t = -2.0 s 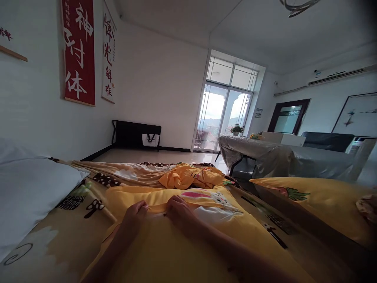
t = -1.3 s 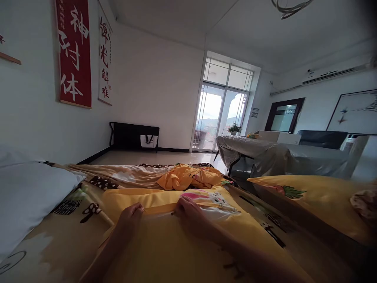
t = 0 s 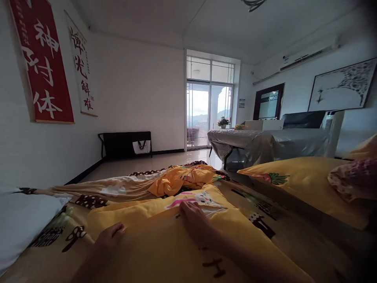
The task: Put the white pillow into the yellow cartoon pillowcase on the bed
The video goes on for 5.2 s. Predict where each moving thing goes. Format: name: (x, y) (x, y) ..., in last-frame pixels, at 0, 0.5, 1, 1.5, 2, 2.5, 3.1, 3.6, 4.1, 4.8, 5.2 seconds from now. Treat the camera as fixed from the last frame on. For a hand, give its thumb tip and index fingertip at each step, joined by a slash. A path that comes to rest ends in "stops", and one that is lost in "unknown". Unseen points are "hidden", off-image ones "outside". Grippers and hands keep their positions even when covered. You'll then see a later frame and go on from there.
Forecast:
pillow in yellow rabbit pillowcase: (174, 240) (183, 251) (192, 252) (189, 251) (181, 221) (168, 217) (168, 217) (172, 218) (173, 219) stops
left hand: (126, 226)/(121, 237) (170, 211)/(172, 212) (173, 210)/(174, 219) (170, 211)/(171, 219) (161, 179)/(161, 187) (153, 198)/(154, 198) (179, 194)/(180, 200) (181, 196)/(181, 201) (179, 200)/(179, 199) (182, 195)/(184, 203) (183, 196)/(185, 204)
right hand: (183, 210)/(181, 215) (182, 215)/(178, 213) (187, 211)/(185, 215) (205, 206)/(205, 211) (195, 184)/(193, 187) (188, 198)/(185, 199) (191, 198)/(187, 201) (190, 204)/(186, 208) (188, 206)/(186, 213) (208, 195)/(206, 201) (206, 202)/(202, 209)

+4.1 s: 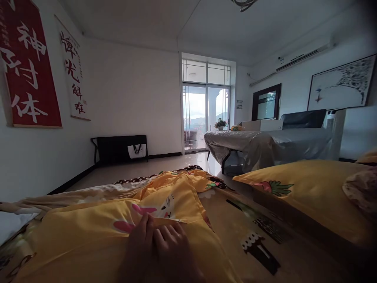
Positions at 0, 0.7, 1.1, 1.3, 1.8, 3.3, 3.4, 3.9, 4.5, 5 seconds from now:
left hand: (151, 221)/(153, 219) (151, 217)/(154, 228) stops
right hand: (157, 233)/(154, 243) (184, 218)/(181, 227) (183, 226)/(176, 237) (181, 227)/(178, 236) (158, 238)/(155, 242) (191, 220)/(191, 223) (191, 219)/(191, 222) (191, 219)/(189, 226) (191, 218)/(189, 221) (191, 220)/(190, 226)

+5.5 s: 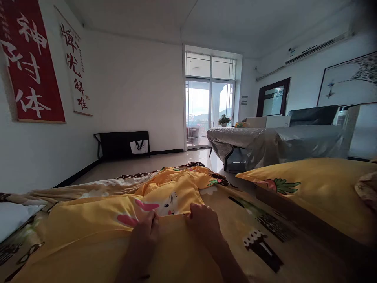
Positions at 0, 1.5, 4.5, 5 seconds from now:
pillow in yellow rabbit pillowcase: (138, 250) (139, 247) outside outside
left hand: (156, 216)/(158, 226) (126, 234)/(127, 237) unknown
right hand: (194, 214)/(192, 217) (175, 209)/(171, 202) outside outside

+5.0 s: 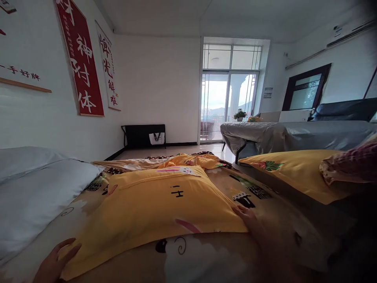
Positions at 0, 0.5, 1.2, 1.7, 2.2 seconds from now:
right hand: (236, 209)/(233, 209) (219, 193)/(220, 186) (209, 200)/(210, 190) (229, 216)/(227, 208) (200, 195)/(197, 183)

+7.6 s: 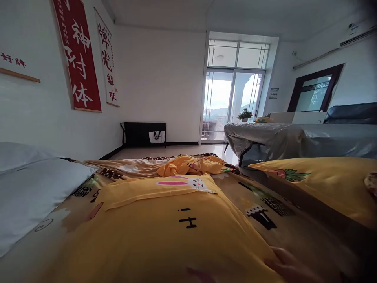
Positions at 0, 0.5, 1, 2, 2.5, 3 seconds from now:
pillow in yellow rabbit pillowcase: (162, 228) (163, 229) (165, 229) (162, 231) (161, 231) (163, 218)

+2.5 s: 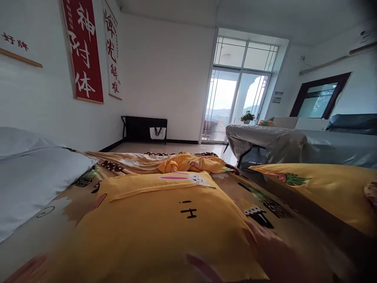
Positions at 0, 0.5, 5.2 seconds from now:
pillow in yellow rabbit pillowcase: (162, 224) (164, 212) hidden
right hand: (244, 235)/(238, 231) (166, 173)/(167, 174) unknown

